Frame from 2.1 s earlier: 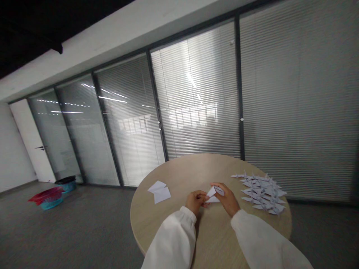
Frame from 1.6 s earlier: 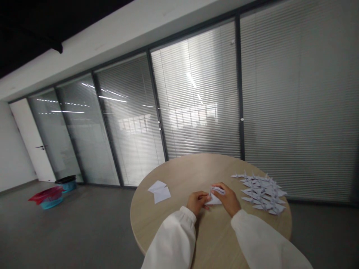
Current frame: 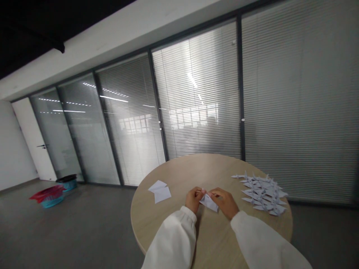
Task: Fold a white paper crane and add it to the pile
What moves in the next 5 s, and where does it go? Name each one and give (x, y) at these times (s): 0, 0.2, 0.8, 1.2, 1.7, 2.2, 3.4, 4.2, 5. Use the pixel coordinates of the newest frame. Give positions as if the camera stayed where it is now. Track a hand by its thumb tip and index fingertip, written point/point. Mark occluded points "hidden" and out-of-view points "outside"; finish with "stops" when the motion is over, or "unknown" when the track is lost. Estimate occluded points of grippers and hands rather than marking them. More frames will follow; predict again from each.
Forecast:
partly folded white paper crane: (209, 202) (207, 202) (208, 204) (210, 207) (211, 210) (210, 209) (202, 196) (213, 200) (213, 201)
left hand: (206, 191)/(204, 194) (206, 191)/(203, 194) (207, 191)/(207, 193) (208, 192)/(207, 196) (209, 194)/(209, 195) (207, 191)/(207, 198) (196, 184)/(196, 191) (209, 194)/(210, 196) (211, 197)/(211, 196)
right hand: (210, 194)/(207, 196) (210, 196)/(205, 196) (210, 197)/(207, 197) (210, 197)/(208, 199) (209, 200)/(208, 203) (208, 203)/(208, 204) (209, 197)/(206, 192) (212, 191)/(213, 191) (210, 195)/(211, 193)

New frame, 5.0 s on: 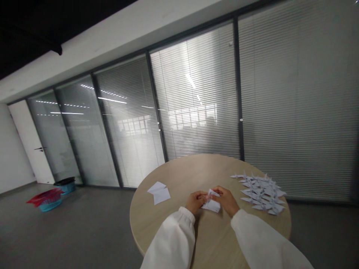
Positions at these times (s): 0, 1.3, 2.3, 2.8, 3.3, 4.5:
left hand: (210, 198)/(210, 197) (208, 195)/(208, 199) (211, 196)/(208, 199) (210, 195)/(208, 197) (208, 193)/(206, 197) (202, 189)/(202, 194)

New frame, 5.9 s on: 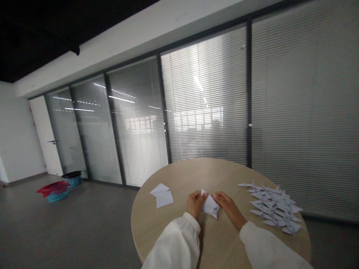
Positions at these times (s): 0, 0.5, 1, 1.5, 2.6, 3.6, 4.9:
right hand: (216, 195)/(212, 199) (213, 198)/(210, 203) (212, 201)/(212, 208) (212, 202)/(212, 208) (212, 205)/(211, 211) (212, 205)/(213, 212) (214, 203)/(212, 209)

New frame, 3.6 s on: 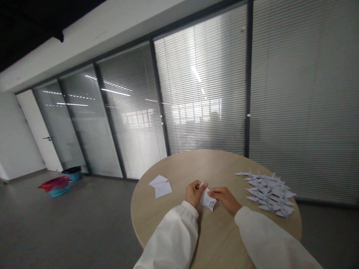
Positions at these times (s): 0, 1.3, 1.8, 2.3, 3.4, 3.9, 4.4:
partly folded white paper crane: (208, 198) (209, 198) (207, 197) (206, 194) (211, 191) (205, 185) (207, 183)
left hand: (208, 184)/(205, 190) (202, 181)/(205, 188) (201, 180)/(203, 188) (199, 179)/(202, 186) (208, 187)/(208, 187) (200, 182)/(200, 184) (203, 183)/(201, 184)
right hand: (209, 193)/(210, 200) (210, 191)/(209, 197) (211, 192)/(208, 197) (212, 190)/(211, 196) (217, 184)/(213, 175) (214, 195)/(206, 188) (211, 190)/(210, 188)

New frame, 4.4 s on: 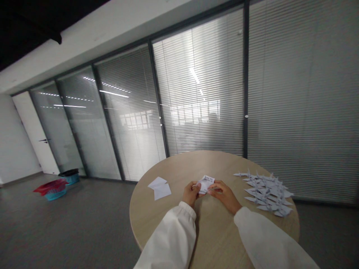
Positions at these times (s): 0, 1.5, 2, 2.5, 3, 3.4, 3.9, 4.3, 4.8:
partly folded white paper crane: (206, 185) (210, 185) (210, 185) (209, 185) (212, 186) (215, 183) stops
left hand: (202, 184)/(200, 185) (212, 194)/(212, 193) (214, 196)/(212, 196) (212, 192)/(212, 196) (214, 197)/(213, 197) (208, 190)/(206, 187) stops
right hand: (210, 192)/(209, 189) (214, 185)/(215, 188) (213, 186)/(216, 188) (213, 187)/(215, 188) (212, 189)/(213, 183) (215, 185)/(218, 178) stops

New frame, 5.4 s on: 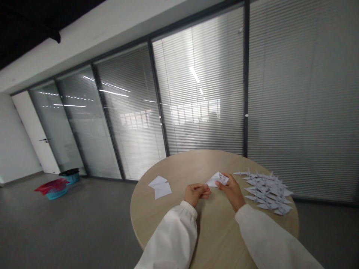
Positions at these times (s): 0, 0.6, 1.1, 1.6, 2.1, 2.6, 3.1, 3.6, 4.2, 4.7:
partly folded white paper crane: (217, 179) (214, 182) (216, 181) (214, 182) (213, 183) (212, 184) (212, 183) stops
left hand: (208, 186)/(208, 188) (212, 189)/(210, 192) (210, 188)/(210, 191) (212, 191)/(212, 194) (214, 192)/(213, 196) (214, 191)/(214, 196) (213, 191)/(213, 195) (212, 190)/(212, 193) (213, 190)/(212, 193) (210, 187)/(210, 191)
right hand: (218, 182)/(220, 174) (215, 184)/(217, 176) (216, 183)/(219, 175) (215, 185)/(217, 177) (213, 187)/(215, 177) stops

